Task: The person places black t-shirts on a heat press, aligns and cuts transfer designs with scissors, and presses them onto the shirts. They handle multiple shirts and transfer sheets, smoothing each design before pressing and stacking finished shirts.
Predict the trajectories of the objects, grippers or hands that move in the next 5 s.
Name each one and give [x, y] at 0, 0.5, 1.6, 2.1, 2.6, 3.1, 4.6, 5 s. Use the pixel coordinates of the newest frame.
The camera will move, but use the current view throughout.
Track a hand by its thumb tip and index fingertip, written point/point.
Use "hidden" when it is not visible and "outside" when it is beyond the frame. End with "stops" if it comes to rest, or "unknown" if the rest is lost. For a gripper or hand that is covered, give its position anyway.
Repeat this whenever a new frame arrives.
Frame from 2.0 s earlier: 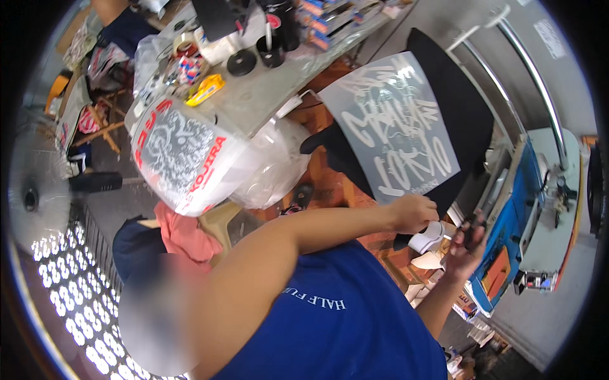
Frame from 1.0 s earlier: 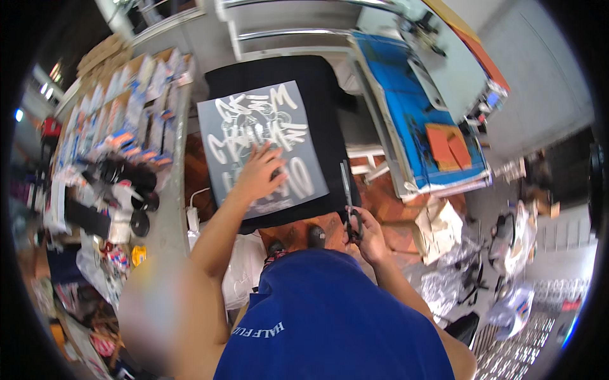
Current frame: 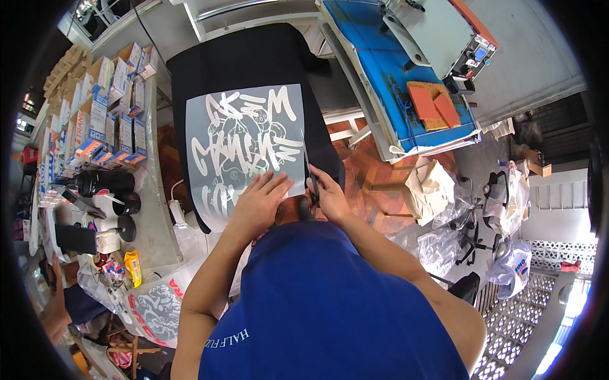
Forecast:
cat graphic transfer sheet: [245, 150] [246, 157] [221, 150] [219, 115] [222, 120] [222, 122] [226, 131] [226, 136]
black-handled scissors: [309, 175] [309, 161] [317, 145] [320, 181] [297, 193] [296, 195] [299, 184] [298, 179]
left hand: [281, 196]/[289, 181] [279, 207]/[291, 190] [224, 145]/[218, 131] [242, 147]/[242, 133] [271, 174]/[274, 167] [274, 171]/[277, 162] [280, 180]/[284, 173] [281, 185]/[285, 178]
right hand: [307, 181]/[308, 168] [306, 168]/[307, 156] [314, 150]/[316, 136] [320, 197]/[319, 178] [298, 207]/[297, 191] [294, 204]/[295, 189] [295, 190]/[293, 179] [295, 182]/[292, 173]

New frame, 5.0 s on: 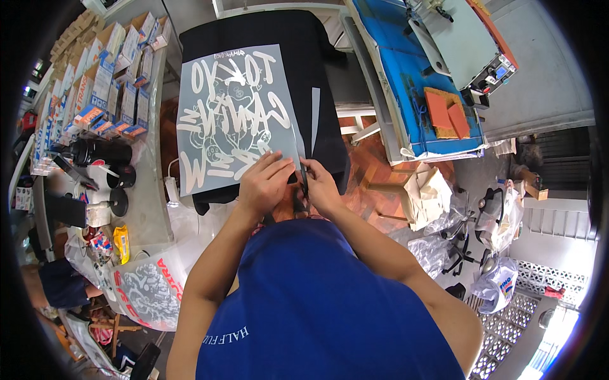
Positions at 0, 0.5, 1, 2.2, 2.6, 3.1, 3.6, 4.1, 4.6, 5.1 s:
cat graphic transfer sheet: [234, 116] [238, 126] [236, 140] [227, 110] [227, 110] [193, 112] [183, 71] [253, 86] [254, 81] [253, 79]
black-handled scissors: [303, 169] [300, 137] [293, 104] [458, 115] [514, 18] hidden hidden hidden hidden hidden
translucent film strip: [315, 116] [315, 116] [315, 116] [243, 217] hidden hidden hidden hidden hidden hidden
translucent film strip: [301, 144] [301, 144] [301, 144] [254, 229] hidden hidden hidden hidden hidden hidden
left hand: [286, 173]/[291, 167] [287, 192]/[293, 183] [285, 213]/[288, 207] [230, 206]/[233, 213] [207, 234]/[219, 235] [149, 139]/[147, 141] [233, 79]/[235, 71] [292, 139]/[290, 116] [227, 138]/[215, 120] [222, 140]/[215, 124]
right hand: [300, 172]/[297, 161] [297, 141]/[293, 136] [290, 109]/[288, 104] [429, 122]/[431, 102] [508, 18]/[510, 13] [433, 1]/outside [341, 182]/[340, 178] [304, 112]/[306, 101] [295, 132]/[303, 107] [301, 130]/[304, 109]

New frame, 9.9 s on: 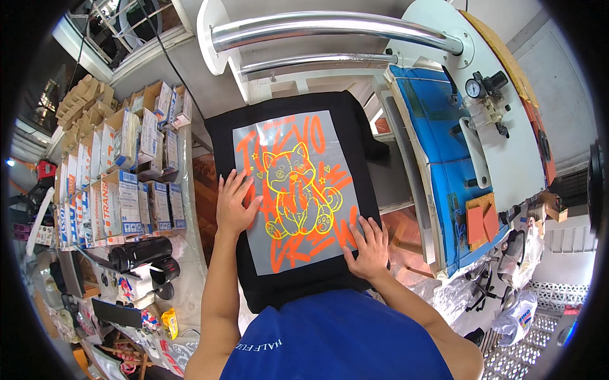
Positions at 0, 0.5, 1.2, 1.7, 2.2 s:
black t-shirt: [358, 179] [358, 179] [368, 185] [252, 217] [316, 212]
left hand: [260, 198]/[252, 180] [240, 180]/[235, 171] [190, 212]/[192, 206] [203, 216]/[200, 203] [216, 196]/[213, 187]
right hand: [346, 249]/[352, 226] [368, 205]/[370, 207] [395, 172]/[398, 171] [392, 167]/[383, 168] [399, 152]/[395, 157]

